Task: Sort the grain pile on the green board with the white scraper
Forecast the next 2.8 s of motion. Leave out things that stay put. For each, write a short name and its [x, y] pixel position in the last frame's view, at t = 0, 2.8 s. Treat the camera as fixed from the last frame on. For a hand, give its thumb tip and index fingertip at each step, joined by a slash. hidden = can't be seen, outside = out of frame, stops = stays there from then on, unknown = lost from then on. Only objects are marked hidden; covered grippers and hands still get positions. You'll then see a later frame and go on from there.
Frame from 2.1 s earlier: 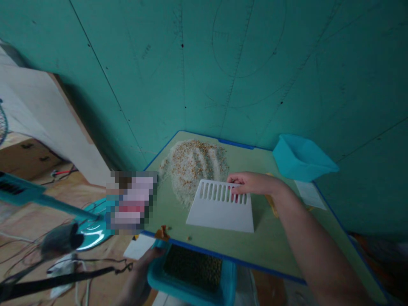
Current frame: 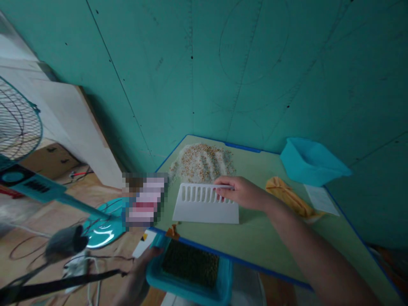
white slotted scraper: [207, 204] [241, 265]
blue tub of green beans: [190, 269] outside
left hand: [163, 247]/[168, 238] outside
right hand: [217, 192]/[214, 195] [270, 277]/[258, 267]

